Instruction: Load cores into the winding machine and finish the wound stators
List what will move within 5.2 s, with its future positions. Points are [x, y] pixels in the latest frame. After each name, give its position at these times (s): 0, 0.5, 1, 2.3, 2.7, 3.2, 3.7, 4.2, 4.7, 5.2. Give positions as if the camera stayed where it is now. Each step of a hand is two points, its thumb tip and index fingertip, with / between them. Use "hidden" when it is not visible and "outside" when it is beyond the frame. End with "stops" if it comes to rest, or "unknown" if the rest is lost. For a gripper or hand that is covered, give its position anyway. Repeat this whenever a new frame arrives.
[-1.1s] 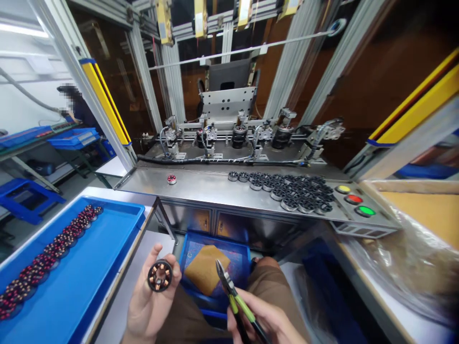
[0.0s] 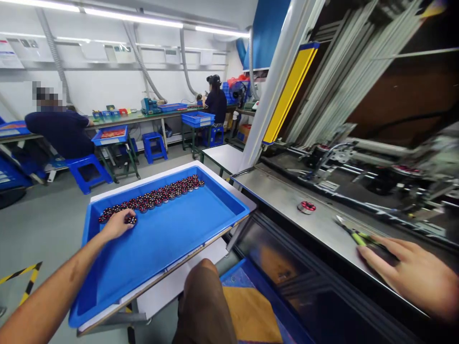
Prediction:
green and black wire cutters: [361, 238] [357, 234] [351, 222] [411, 245] stops
wound stator with red coils: [307, 207] [307, 207] [307, 207] outside outside outside outside outside outside outside
left hand: [137, 219]/[136, 215] [140, 203]/[136, 197] [274, 190]/[271, 178] outside outside outside/[408, 332] outside outside outside outside
right hand: [356, 248]/[359, 245] [359, 241]/[359, 235] [350, 227]/[360, 226] unknown

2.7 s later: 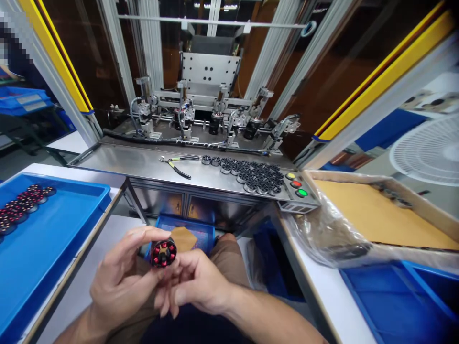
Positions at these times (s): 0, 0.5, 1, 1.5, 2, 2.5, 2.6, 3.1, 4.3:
wound stator with red coils: [164, 253] [161, 247] [165, 254] [171, 255] [173, 254] [173, 265] [172, 265] [172, 264] [165, 267]
left hand: [162, 261]/[144, 232] [166, 255]/[144, 218] [174, 268]/[158, 226] [165, 264]/[155, 229] [172, 266]/[175, 239] [174, 272]/[173, 252] [173, 271]/[173, 253] [174, 268]/[175, 251] [171, 273]/[169, 251]
right hand: [174, 302]/[161, 284] [175, 289]/[164, 282] [178, 270]/[188, 277] [189, 278]/[197, 251] [191, 256]/[196, 265] [182, 268]/[190, 264] [187, 253]/[191, 261] [186, 245]/[190, 257] [187, 271]/[180, 257]

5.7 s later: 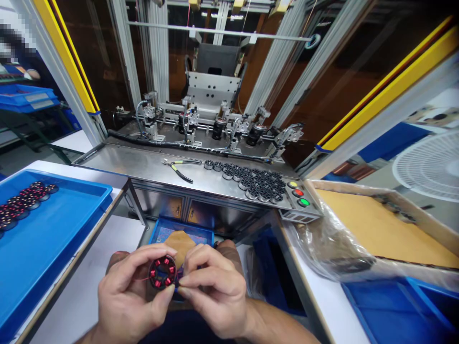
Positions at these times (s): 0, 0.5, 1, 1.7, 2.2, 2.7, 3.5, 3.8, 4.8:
wound stator with red coils: [162, 272] [169, 282] [172, 270] [168, 263] [170, 260] [172, 267] [175, 268] [174, 268] [178, 269]
left hand: [170, 278]/[165, 256] [179, 300]/[186, 270] [186, 283]/[174, 255] [168, 284]/[175, 255] [148, 273]/[158, 262] [167, 280]/[179, 265] [180, 282]/[174, 252] [177, 282]/[173, 253] [175, 276]/[186, 257]
right hand: [184, 291]/[179, 284] [175, 329]/[178, 307] [195, 282]/[187, 276] [187, 265]/[180, 269] [185, 254]/[184, 267] [189, 274]/[184, 276] [183, 251]/[182, 269] [183, 250]/[182, 266] [194, 290]/[192, 278]

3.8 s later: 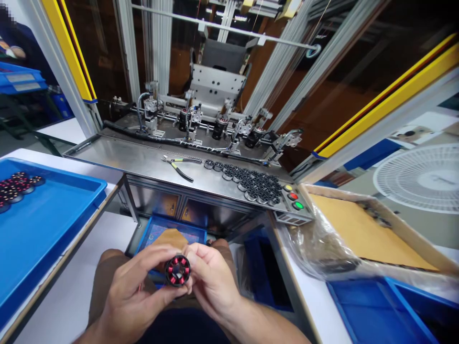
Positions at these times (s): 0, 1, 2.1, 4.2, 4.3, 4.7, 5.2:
wound stator with red coils: [177, 270] [183, 272] [185, 278] [210, 268] [210, 267] [208, 289] [201, 257]
left hand: [180, 284]/[178, 255] [181, 280]/[190, 258] [151, 294]/[165, 252] unknown
right hand: [188, 251]/[185, 268] [202, 294]/[201, 282] [199, 266]/[198, 278] [217, 280]/[217, 273] [218, 273]/[219, 278] [217, 270]/[221, 279] [217, 244]/[218, 264]

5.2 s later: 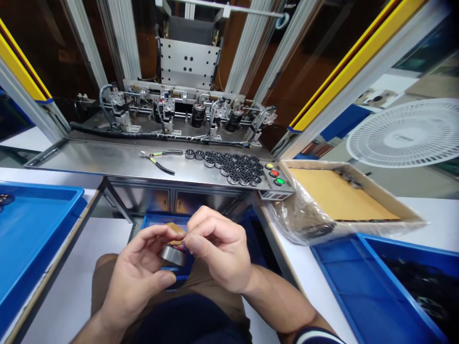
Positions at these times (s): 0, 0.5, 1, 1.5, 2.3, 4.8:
wound stator with red coils: [174, 253] [170, 247] [157, 242] [163, 253] [160, 247] hidden
left hand: [171, 273]/[167, 233] [169, 261]/[165, 245] [156, 261]/[147, 247] [162, 272]/[150, 233] [156, 258]/[165, 240] unknown
right hand: [185, 237]/[190, 256] [183, 233]/[183, 249] [158, 270]/[165, 274] [161, 273]/[158, 246] [161, 253]/[171, 260] [154, 169]/[156, 157]

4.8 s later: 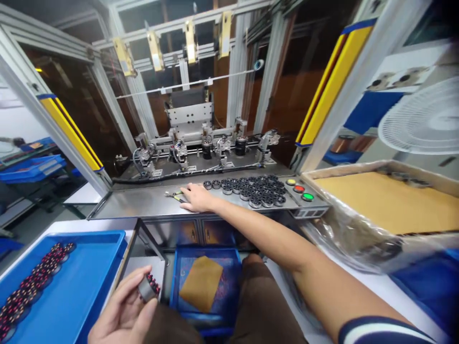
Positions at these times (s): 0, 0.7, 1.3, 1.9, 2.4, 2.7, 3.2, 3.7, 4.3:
green and black wire cutters: [179, 197] [214, 290] [198, 316] [201, 313] [198, 317] [199, 315] [197, 315] [210, 292] [206, 316]
wound stator with red coils: hidden [166, 284] [171, 292] [172, 292] [173, 296] [173, 296] [176, 303] [176, 296] [179, 293]
right hand: [180, 206]/[180, 194] [227, 336]/[210, 293] outside/[193, 301] outside/[194, 297] outside/[189, 301] outside/[191, 304] outside/[187, 297] [230, 325]/[202, 282] outside/[203, 318]

